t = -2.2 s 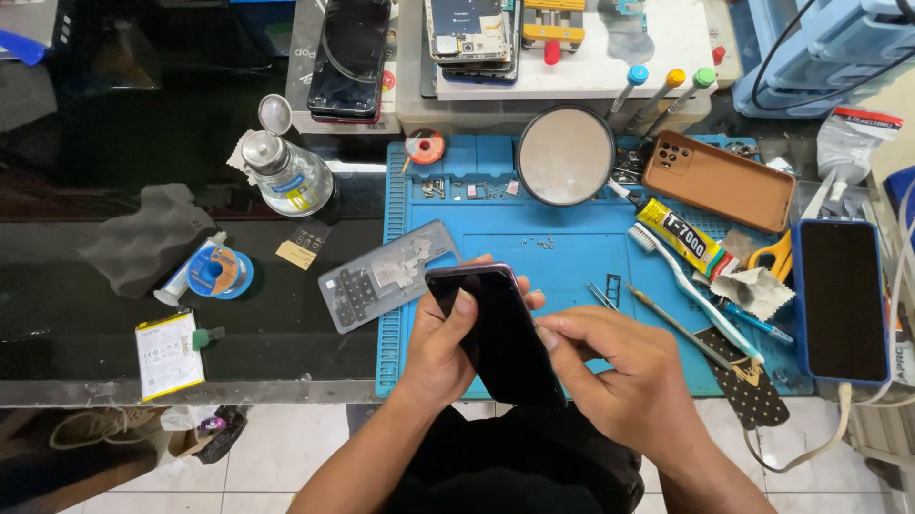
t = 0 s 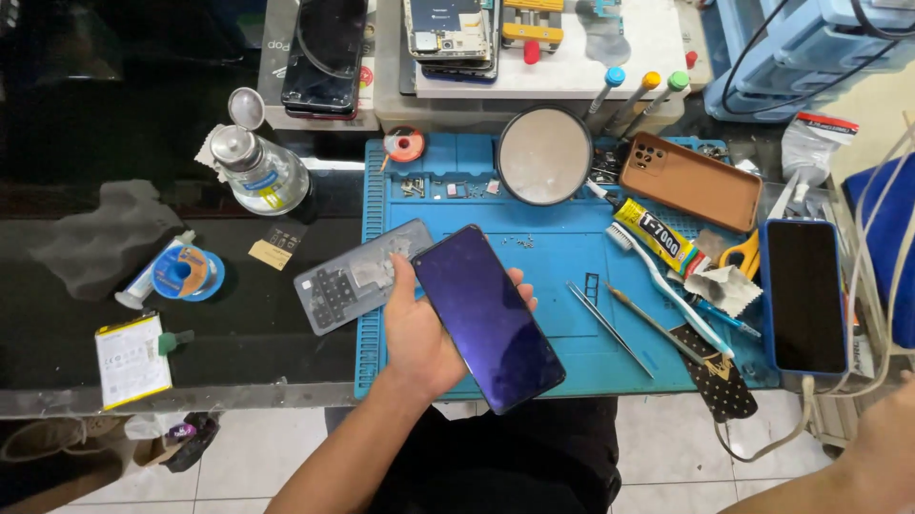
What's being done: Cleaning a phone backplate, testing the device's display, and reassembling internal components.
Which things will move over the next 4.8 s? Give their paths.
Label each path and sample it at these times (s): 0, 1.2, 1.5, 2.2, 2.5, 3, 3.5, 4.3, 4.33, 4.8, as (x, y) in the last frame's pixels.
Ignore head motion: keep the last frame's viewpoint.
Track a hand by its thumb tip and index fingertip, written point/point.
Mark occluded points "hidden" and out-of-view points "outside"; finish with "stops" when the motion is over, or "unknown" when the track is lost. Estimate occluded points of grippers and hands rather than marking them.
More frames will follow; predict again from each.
smartphone with exposed battery: (488, 318) (488, 372) (526, 330) (505, 334) stops
metal tweezers: (610, 330) (610, 330) (610, 330) (610, 330) (610, 330) (589, 310) (577, 351) (720, 285) stops
left hand: (391, 253)/(498, 257) (387, 293)/(502, 269) (361, 312)/(395, 250) (476, 367)/(472, 324) (477, 367)/(472, 323) (476, 361)/(472, 320) (547, 325)/(549, 333) (419, 277)/(400, 324) (423, 277)/(409, 324) (431, 257)/(428, 266)

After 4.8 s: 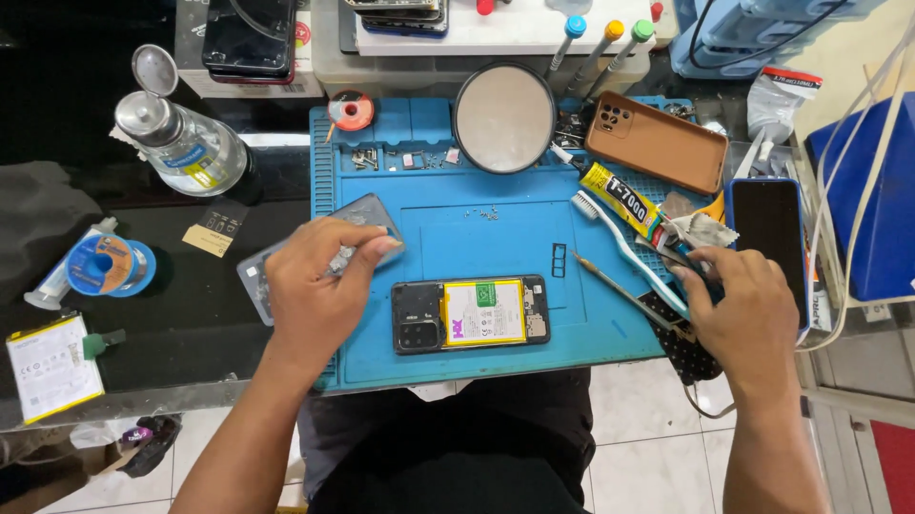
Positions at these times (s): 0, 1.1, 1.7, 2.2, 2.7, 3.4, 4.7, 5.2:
blue precision screwdriver: (696, 266) (708, 194) (546, 155) (539, 160) (520, 184) (468, 231) (434, 259) (431, 264)
left hand: (383, 237)/(381, 248) (454, 230)/(463, 200) (479, 236)/(479, 210) (462, 206)/(469, 193) (438, 190)/(440, 190) (430, 181)/(431, 186) (419, 169)/(420, 174) (413, 166)/(409, 173)
right hand: (682, 274)/(695, 258) (714, 190)/(782, 147) (534, 162)/(601, 91) (526, 167)/(584, 99) (517, 191)/(560, 116) (469, 243)/(482, 174) (434, 273)/(427, 223) (418, 284)/(420, 241)

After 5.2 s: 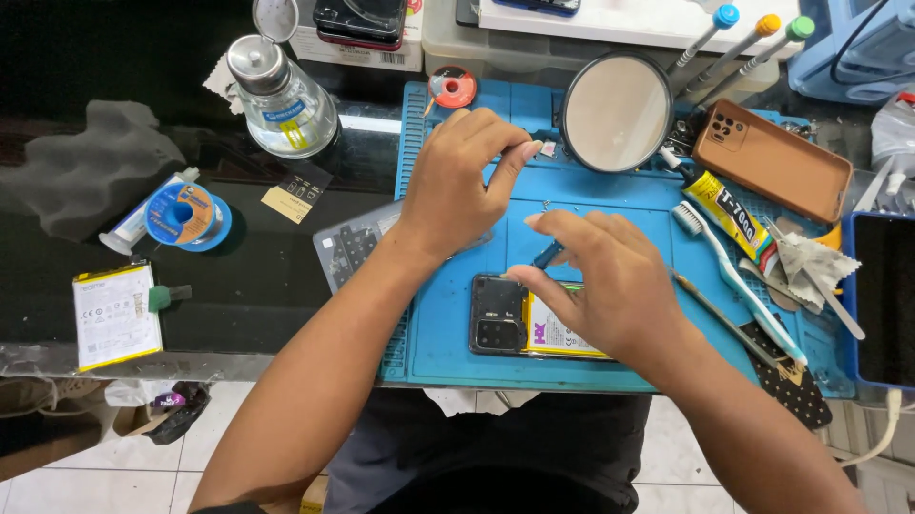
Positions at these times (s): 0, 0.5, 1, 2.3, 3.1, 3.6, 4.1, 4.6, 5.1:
blue precision screwdriver: (546, 254) (543, 249) (541, 248) (547, 254) (699, 149) (646, 172) (639, 179) (546, 225) (544, 223)
left hand: (532, 146)/(523, 154) (530, 145)/(521, 154) (529, 145)/(519, 155) (529, 147)/(520, 156) (501, 191)/(560, 185) (497, 164)/(540, 153) (496, 157)/(533, 149) (492, 144)/(529, 146) (494, 143)/(528, 147)
right hand: (518, 277)/(532, 228) (519, 280)/(532, 226) (517, 282)/(524, 220) (530, 285)/(539, 222) (660, 150)/(764, 81) (612, 183)/(678, 112) (607, 186)/(673, 121) (532, 218)/(567, 167) (522, 221)/(558, 171)

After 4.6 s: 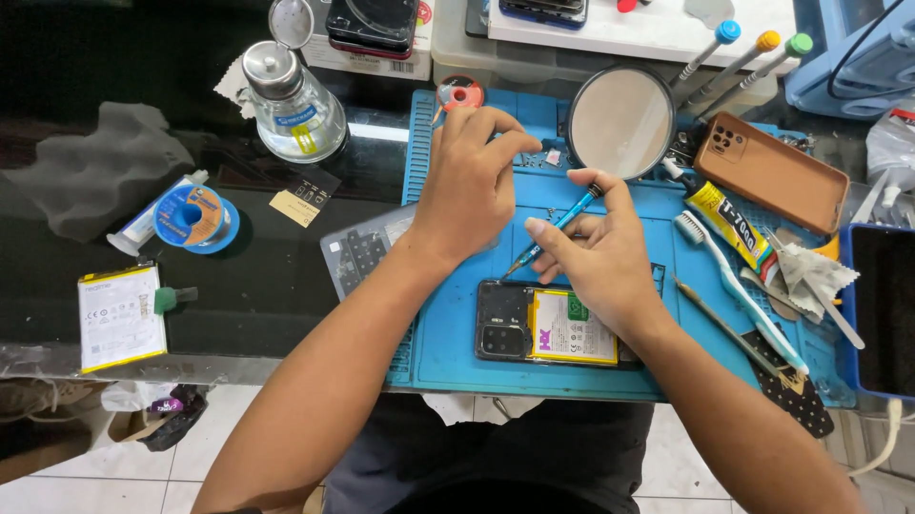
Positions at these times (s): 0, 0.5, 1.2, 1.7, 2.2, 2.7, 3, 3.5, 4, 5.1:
blue precision screwdriver: (552, 231) (550, 230) (551, 231) (506, 273) (525, 248) (526, 252) (518, 255) (511, 255) (513, 253) (690, 143)
left hand: (500, 151)/(536, 153) (502, 149)/(536, 155) (503, 148)/(535, 153) (501, 147)/(533, 151) (501, 143)/(531, 149) (500, 142)/(530, 146) (498, 143)/(531, 147) (498, 143)/(531, 144) (496, 140)/(528, 142) (502, 200)/(531, 213)
right hand: (538, 224)/(573, 175) (529, 226)/(564, 178) (529, 234)/(572, 177) (498, 289)/(487, 247) (500, 277)/(510, 216) (500, 275)/(510, 216) (499, 277)/(508, 223) (493, 280)/(490, 221) (495, 281)/(489, 220) (656, 145)/(739, 81)

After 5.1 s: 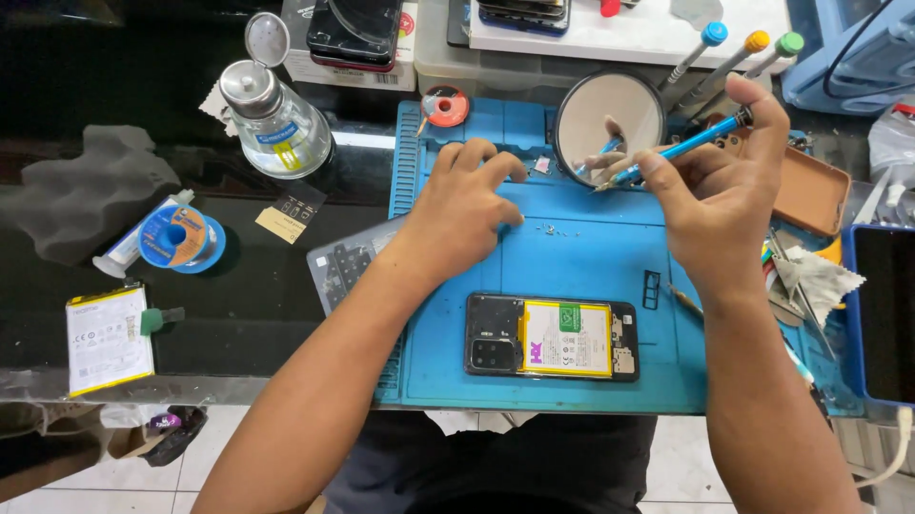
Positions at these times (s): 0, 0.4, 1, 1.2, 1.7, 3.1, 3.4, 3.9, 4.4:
blue precision screwdriver: (675, 151) (631, 174) (594, 168) (591, 171) (525, 256) (517, 254) (517, 254) (515, 254) (495, 298)
left hand: (490, 211)/(520, 224) (488, 199)/(517, 206) (483, 184)/(516, 180) (482, 180)/(515, 178) (475, 169)/(509, 167) stops
right hand: (641, 155)/(721, 88) (602, 182)/(673, 108) (568, 179)/(627, 124) (562, 183)/(620, 125) (515, 274)/(531, 206) (504, 271)/(519, 209) (503, 272)/(518, 208) (504, 274)/(517, 211) (480, 325)/(485, 279)

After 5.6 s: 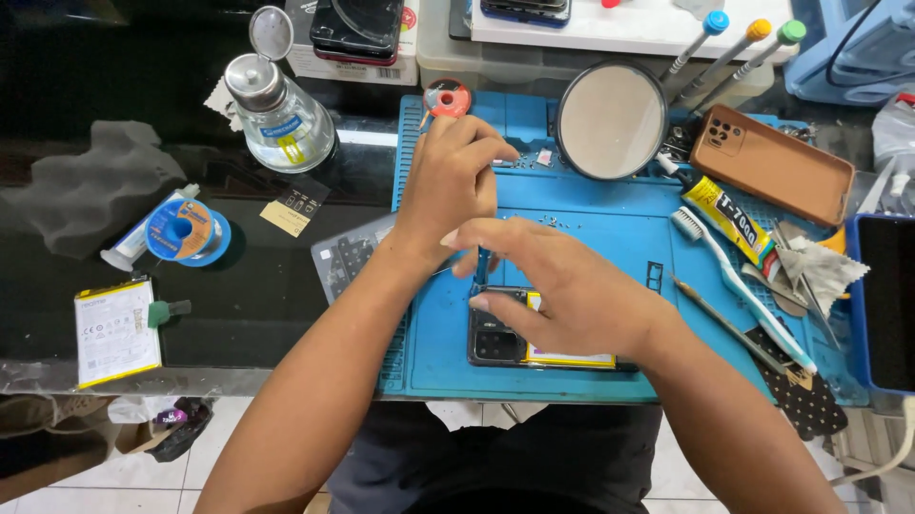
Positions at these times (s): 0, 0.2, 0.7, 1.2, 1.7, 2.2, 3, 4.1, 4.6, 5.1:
blue precision screwdriver: (482, 267) (487, 260) (480, 290) (601, 175) (609, 158) (605, 163) (531, 266) (506, 289) stops
right hand: (472, 304)/(454, 247) (476, 301)/(469, 233) (479, 313)/(460, 272) (552, 213)/(613, 113) (577, 182)/(631, 96) (575, 184)/(630, 104) (520, 284)/(545, 221) (492, 313)/(490, 257) (481, 315)/(485, 266) (481, 319)/(485, 267)

